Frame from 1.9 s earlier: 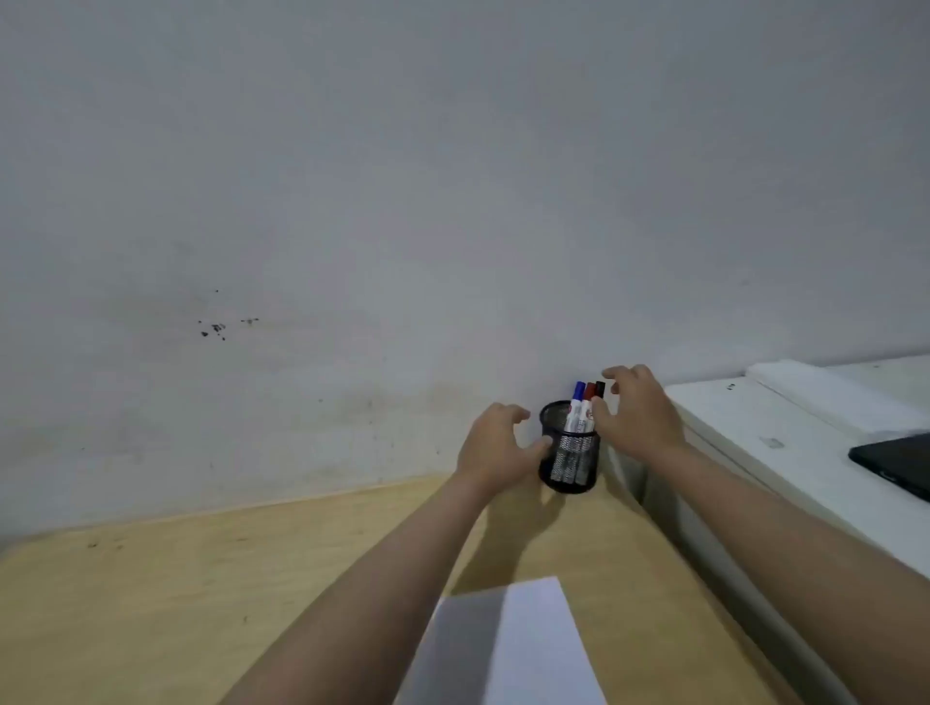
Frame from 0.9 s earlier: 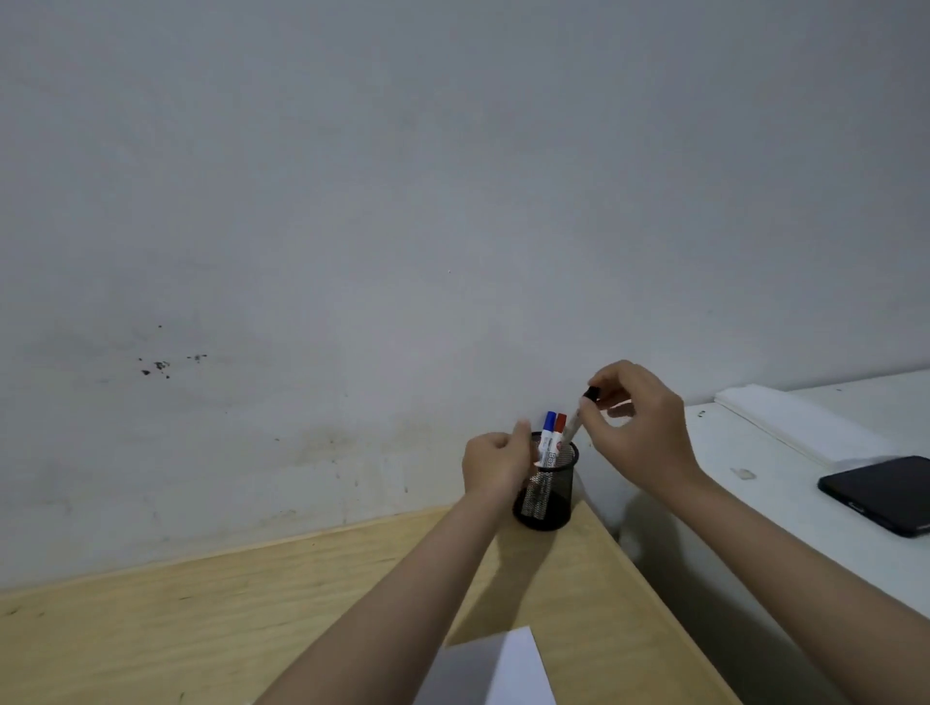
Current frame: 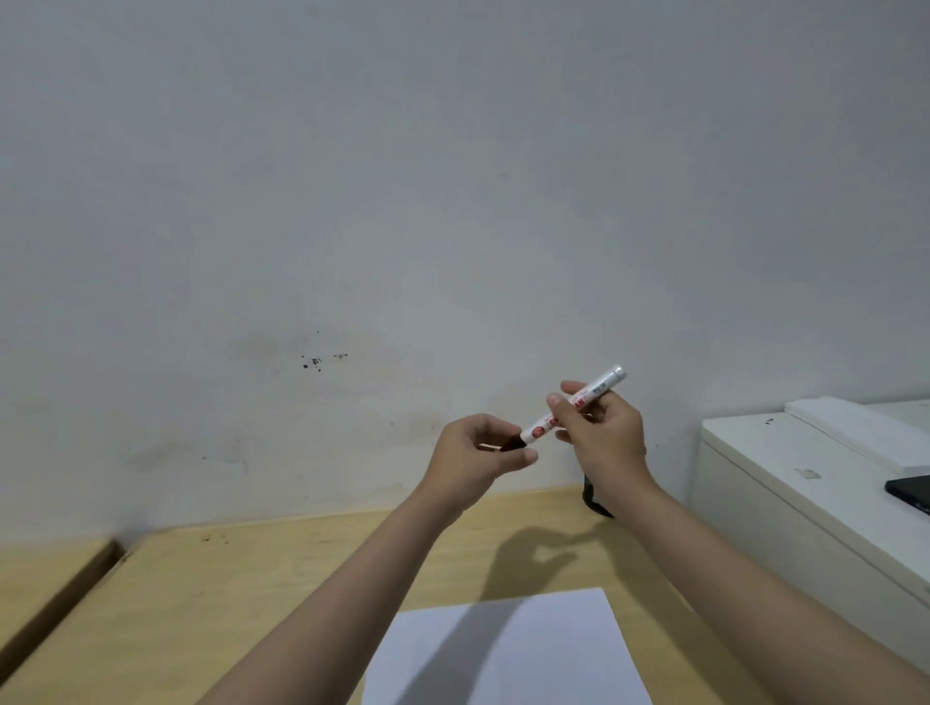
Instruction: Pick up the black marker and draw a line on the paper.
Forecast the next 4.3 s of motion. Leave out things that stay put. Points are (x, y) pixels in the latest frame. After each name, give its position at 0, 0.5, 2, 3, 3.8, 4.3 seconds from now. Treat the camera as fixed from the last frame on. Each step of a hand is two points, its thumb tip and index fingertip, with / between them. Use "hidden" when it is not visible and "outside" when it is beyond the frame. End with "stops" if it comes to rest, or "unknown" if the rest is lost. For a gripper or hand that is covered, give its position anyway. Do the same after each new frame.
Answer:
black marker: (564, 410) (526, 441) (436, 590) (441, 588) (512, 578) (530, 591)
black marker cap: (511, 445) (473, 477) (391, 575) (391, 575) (425, 554) (453, 583)
left hand: (535, 454)/(524, 440) (478, 482)/(481, 480) (379, 668)/(368, 647) (381, 665)/(377, 645) (420, 552)/(421, 549) (445, 580)/(452, 575)
right hand: (551, 395)/(560, 386) (487, 452)/(488, 455) (381, 582)/(405, 594) (396, 588)/(412, 598) (464, 567)/(466, 563) (476, 595)/(479, 586)

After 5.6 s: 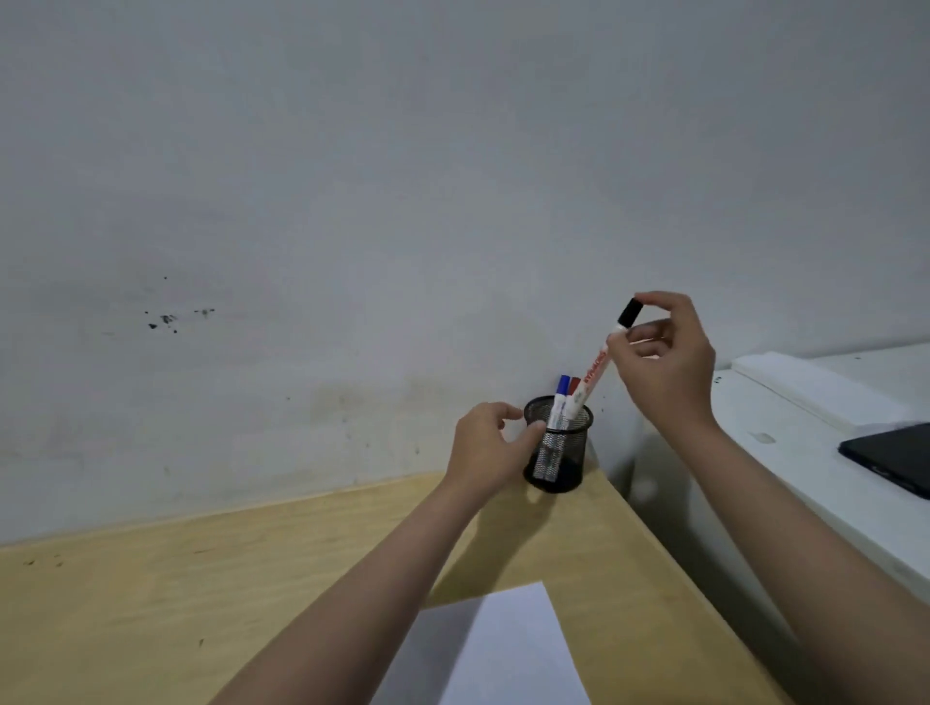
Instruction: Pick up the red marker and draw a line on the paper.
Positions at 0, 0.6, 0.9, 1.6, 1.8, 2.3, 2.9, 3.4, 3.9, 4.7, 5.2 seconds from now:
black marker: (597, 368) (578, 429) (568, 429) stops
red marker: (562, 427) (562, 427) (564, 422) (497, 420) (458, 477) (377, 504) (403, 538) (372, 573) (336, 604) (345, 600) (384, 577)
black marker cap: (629, 313) (588, 391) (575, 386) stops
red marker cap: (574, 385) (574, 385) (572, 385) (447, 498) (376, 565) (282, 566) (268, 592) (260, 608) (260, 608) (260, 608) (264, 595)
left hand: (541, 418)/(523, 410) (563, 421)/(533, 412) (559, 411)/(541, 417) (474, 465)/(485, 452) (413, 539)/(414, 520) (267, 578)/(283, 575) (256, 606)/(286, 581) (242, 649)/(251, 623) outside/(249, 704) outside (286, 604)/(296, 571)
right hand: (618, 334)/(632, 301) (569, 399)/(581, 374) (561, 393)/(567, 384) (510, 467)/(528, 428) (443, 458)/(441, 485) (308, 522)/(304, 536) (344, 564)/(339, 569) (303, 590)/(313, 607) (273, 618)/(293, 636) (287, 613)/(301, 626) (338, 539)/(338, 567)

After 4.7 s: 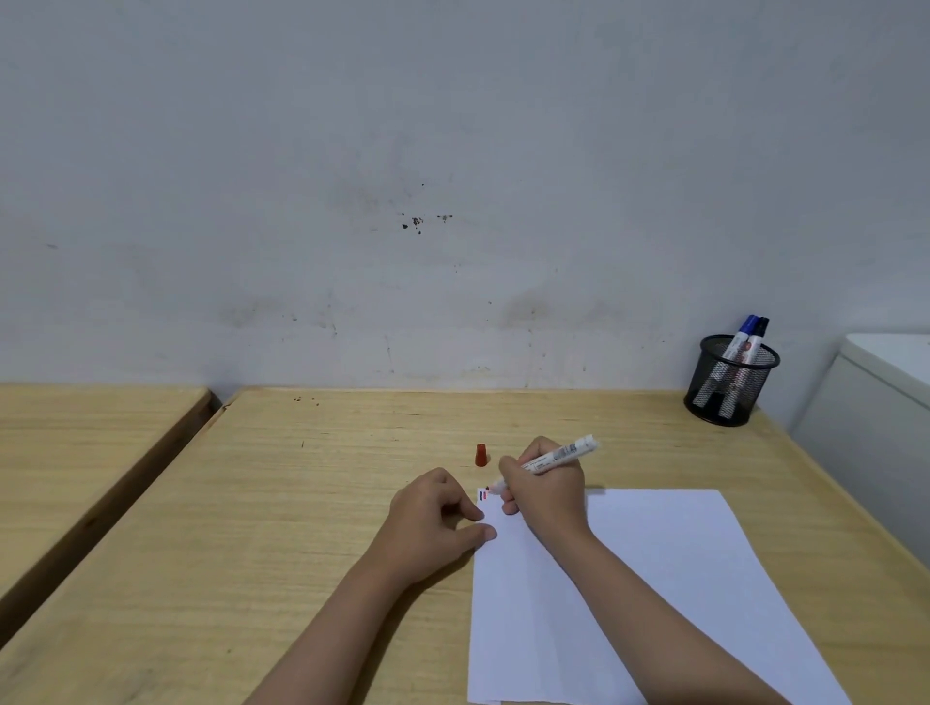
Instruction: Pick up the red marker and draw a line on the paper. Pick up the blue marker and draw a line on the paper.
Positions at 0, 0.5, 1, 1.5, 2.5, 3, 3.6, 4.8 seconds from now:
red marker: (545, 464) (584, 450) (596, 436) (641, 468) (678, 437) (823, 295) hidden (748, 364)
blue marker: (725, 362) (725, 362) (725, 362) (725, 362) (725, 362) (725, 362) (732, 354) (657, 368)
red marker cap: (481, 455) (493, 443) (507, 429) (541, 461) (655, 407) (863, 247) hidden (763, 326)
blue marker cap: (750, 324) (750, 324) (750, 324) (750, 324) (750, 324) (750, 324) (753, 322) (617, 438)
left hand: (494, 530)/(481, 519) (496, 458)/(500, 437) (498, 434)/(505, 423) (534, 461)/(545, 455) (659, 382)/(655, 389) (757, 350)/(733, 340) (755, 356)/(725, 341) (650, 387)/(667, 374)
right hand: (505, 461)/(519, 471) (552, 412)/(551, 433) (548, 404)/(556, 428) (576, 437)/(593, 468) (660, 447)/(651, 391) (829, 266)/(865, 233) (748, 326)/(759, 316) (702, 355)/(703, 348)

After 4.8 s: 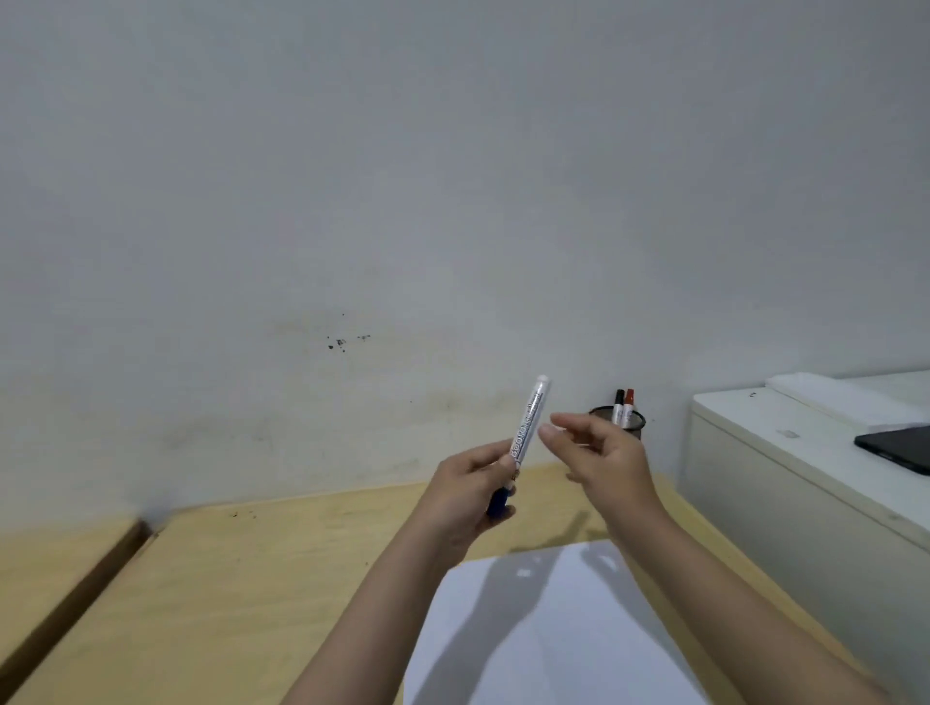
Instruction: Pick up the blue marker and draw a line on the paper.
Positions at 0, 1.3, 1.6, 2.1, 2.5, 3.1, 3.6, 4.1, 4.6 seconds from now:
blue marker: (522, 442) (548, 479) (574, 494) (536, 524) (462, 543) (461, 541) (479, 534) (500, 519) (512, 486)
blue marker cap: (497, 501) (403, 511) (423, 528) (423, 539) (423, 539) (423, 539) (423, 539) (421, 538) (426, 480)
left hand: (514, 457)/(527, 445) (402, 510)/(412, 501) (416, 533)/(426, 531) (410, 563)/(401, 553) (409, 609)/(409, 596) (418, 600)/(411, 584) (417, 599)/(411, 586) (420, 538)/(435, 515) (426, 486)/(427, 471)
right hand: (542, 428)/(546, 422) (503, 490)/(503, 484) (530, 505)/(531, 500) (482, 516)/(497, 524) (421, 541)/(441, 548) (428, 551)/(441, 554) (438, 526)/(452, 538) (457, 489)/(471, 501) (481, 469)/(472, 467)

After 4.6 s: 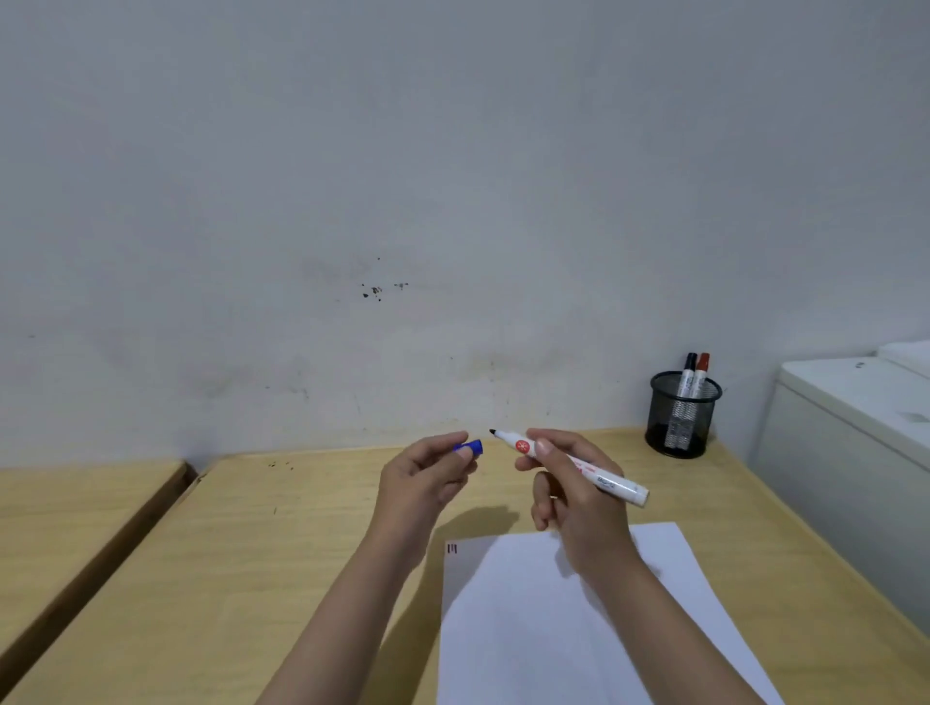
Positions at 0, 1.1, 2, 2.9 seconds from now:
blue marker: (571, 465) (646, 536) (590, 463) (710, 389)
blue marker cap: (469, 449) (528, 552) (540, 448) (722, 358)
left hand: (469, 456)/(471, 439) (553, 568)/(539, 545) (542, 448)/(549, 435) (692, 384)/(670, 390)
right hand: (535, 443)/(524, 440) (651, 543)/(576, 507) (563, 470)/(560, 426) (711, 372)/(720, 348)

